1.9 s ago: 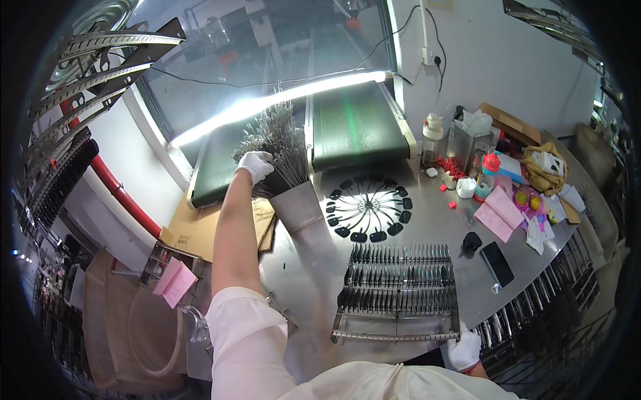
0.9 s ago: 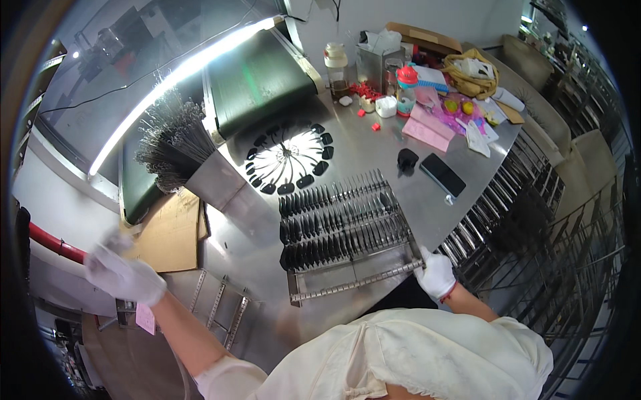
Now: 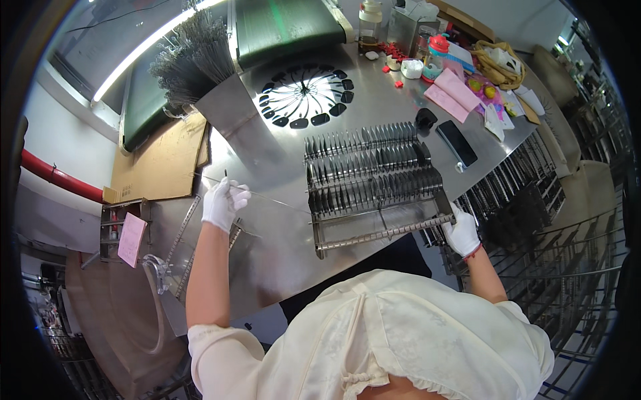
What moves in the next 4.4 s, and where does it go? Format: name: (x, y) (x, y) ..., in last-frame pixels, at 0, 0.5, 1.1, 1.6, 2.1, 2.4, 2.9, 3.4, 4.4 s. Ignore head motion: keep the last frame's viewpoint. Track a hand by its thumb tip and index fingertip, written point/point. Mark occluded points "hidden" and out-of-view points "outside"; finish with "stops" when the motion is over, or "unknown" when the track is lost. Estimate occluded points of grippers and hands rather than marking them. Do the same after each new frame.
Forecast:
metal rack of dark lenses: (374, 186) (371, 183) (371, 178) (365, 179) (357, 174) (353, 173) (330, 177) (326, 180) (338, 170)
thin metal rod: (262, 198) (287, 204) (321, 195) (300, 194) (354, 182) hidden hidden hidden hidden
stack of dark lenses: (426, 120) (426, 120) (426, 120) (426, 120) (426, 120) (426, 120) (426, 120) (422, 123) (336, 233)
left hand: (224, 176)/(233, 182) (249, 200)/(259, 205) (271, 178)/(289, 192) (245, 187)/(257, 190) (274, 180)/(285, 185) (254, 187)/(260, 190) (266, 197)/(272, 196) (277, 220)/(274, 204) (349, 268)/(357, 249)
right hand: (443, 218)/(443, 198) (445, 206)/(444, 189) (442, 207)/(442, 193) (439, 205)/(441, 189) (431, 208)/(431, 189) (421, 205)/(425, 189) (394, 189)/(403, 189) (428, 130)/(418, 111) (330, 245)/(323, 231)

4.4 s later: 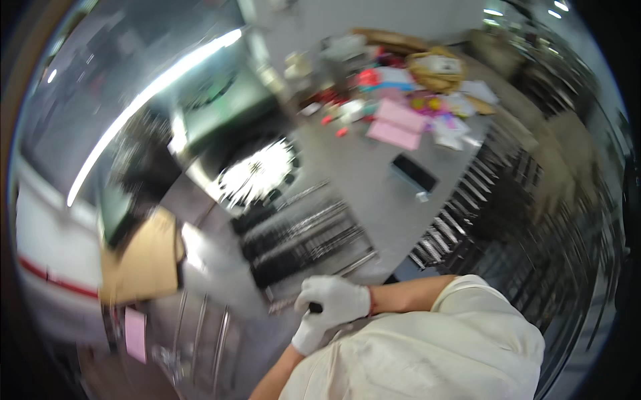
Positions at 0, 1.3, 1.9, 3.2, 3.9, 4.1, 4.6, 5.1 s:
stack of dark lenses: (314, 307) (266, 333) (260, 326) (325, 285) (367, 261) (384, 249) (383, 240) (329, 283)
left hand: (341, 330)/(343, 310) (275, 318)/(281, 311) (271, 311)/(275, 304) (317, 314)/(294, 285) (311, 315)/(291, 287) (310, 315)/(289, 287) (351, 301)/(339, 268) (269, 329)/(242, 310)
right hand: (310, 321)/(300, 311) (288, 314)/(271, 300) (314, 308)/(294, 294) (329, 291)/(317, 280) (375, 274)/(359, 258) (386, 261)/(371, 236) (379, 258)/(378, 219) (335, 297)/(318, 273)

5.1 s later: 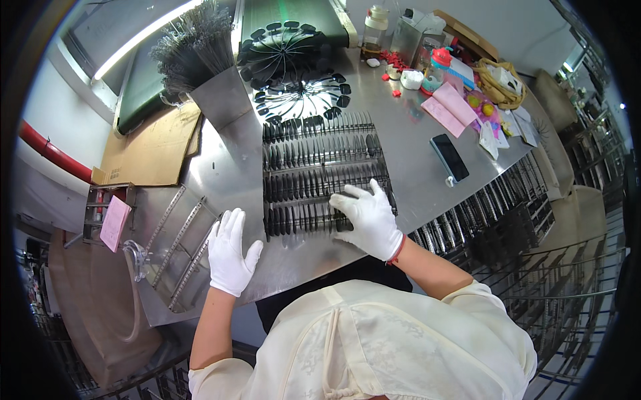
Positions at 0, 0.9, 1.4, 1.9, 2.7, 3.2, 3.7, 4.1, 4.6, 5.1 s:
metal rack of dark lenses: (325, 177) (320, 168) (329, 174) (335, 191) (330, 188) (343, 181) (353, 180) (352, 178) (357, 172) (358, 172)
thin metal rod: hidden hidden hidden hidden hidden (228, 241) (216, 205) (232, 222) (235, 216) (243, 221)
left hand: (259, 244)/(241, 213) (338, 227)/(324, 168) (282, 209)/(261, 165) (169, 84)/(167, 93) (182, 216)/(187, 212) (177, 226)/(189, 230) (189, 184)/(197, 191) (195, 204)/(203, 210) (200, 199)/(208, 205) (198, 208)/(207, 213)
right hand: (338, 236)/(333, 203) (387, 201)/(392, 200) (393, 218)/(396, 216) (408, 235)/(405, 222) (397, 226)/(400, 221) (410, 220)/(412, 213) (418, 219)/(421, 214) (420, 215)/(422, 213) (426, 205)/(434, 206) (427, 205)/(434, 208)

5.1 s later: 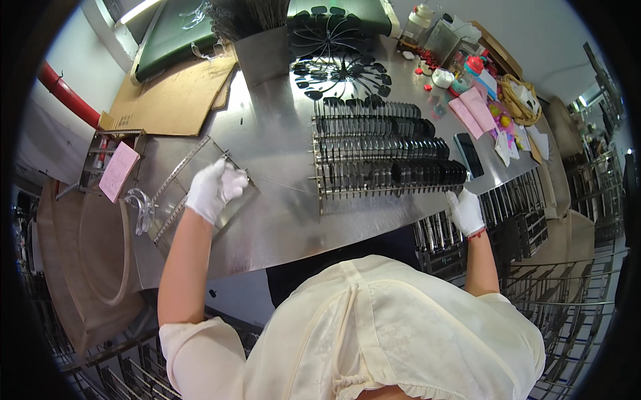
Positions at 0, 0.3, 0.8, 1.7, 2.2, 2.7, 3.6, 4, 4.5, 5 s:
metal rack of dark lenses: (384, 153) (381, 154) (379, 160) (368, 155) (372, 148) (353, 152) (352, 147) (342, 150) (342, 148) (335, 147)
thin metal rod: (268, 181) (281, 193) (298, 199) (292, 187) (342, 176) hidden hidden hidden hidden hidden
small red clip: (427, 87) (427, 87) (427, 87) (427, 87) (427, 87) (427, 87) (427, 87) (427, 87) (429, 100) (432, 114)
left hand: (222, 160)/(232, 167) (230, 186)/(245, 185) (237, 188)/(254, 190) (237, 177)/(249, 180) (272, 168)/(277, 182) (265, 182)/(272, 190) (275, 177)/(281, 186) (282, 191)/(288, 192) (289, 196)/(284, 176) (279, 189)/(271, 171)
right hand: (447, 193)/(451, 198) (447, 190)/(448, 192) (450, 192)/(450, 189) (436, 193)/(438, 189) (430, 188)/(433, 189) (404, 201)/(413, 199) (411, 183)/(407, 167) (426, 170)/(423, 155) (406, 84)/(417, 85) (425, 109)/(421, 108)

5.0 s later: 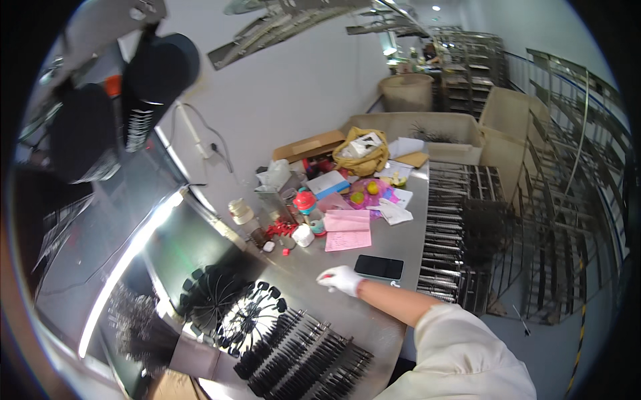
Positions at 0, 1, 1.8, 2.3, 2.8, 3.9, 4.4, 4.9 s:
metal rack of dark lenses: (303, 360) (294, 328) (272, 363) (262, 376) (158, 380) hidden hidden hidden
small red clip: (327, 276) (320, 345) (288, 391) outside hidden hidden hidden hidden
right hand: (319, 282)/(317, 281) (315, 345)/(307, 340) (286, 387)/(280, 384) outside/(256, 396) outside unknown

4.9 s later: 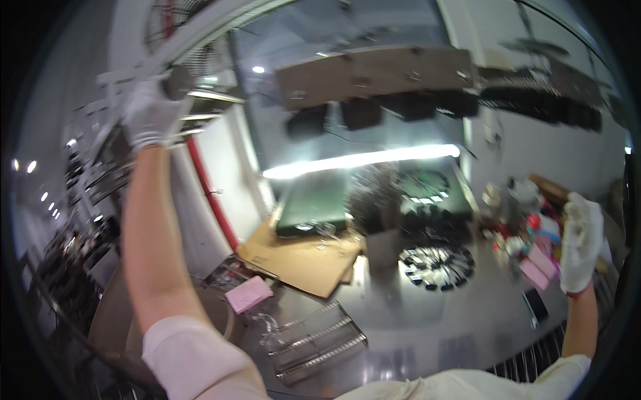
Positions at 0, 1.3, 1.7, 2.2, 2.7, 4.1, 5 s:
empty metal rack: (198, 105) (444, 316) (440, 314) (429, 323) (465, 303) stops
spoked wheel of black lenses: (437, 265) (437, 265) (437, 265) (437, 265) (437, 265) (436, 260) (434, 286)
spoked wheel of black lenses: (429, 224) (420, 233) (429, 199) (418, 203) (443, 252) (331, 292) (411, 287)
spoked wheel of black lenses: (423, 185) (423, 185) (423, 185) (418, 194) (466, 225) (349, 285) (472, 270)
left hand: (185, 91)/(159, 78) (428, 317)/(423, 299) (433, 318)/(427, 300) (439, 321)/(432, 302) (431, 278)/(426, 263) (341, 280)/(342, 266) (445, 319)/(447, 301)
right hand: (572, 223)/(574, 196) (427, 246)/(428, 248) (435, 210)/(435, 212) (424, 206)/(425, 208) (459, 276)/(461, 269) (430, 247)/(431, 252) (451, 280)/(448, 269)

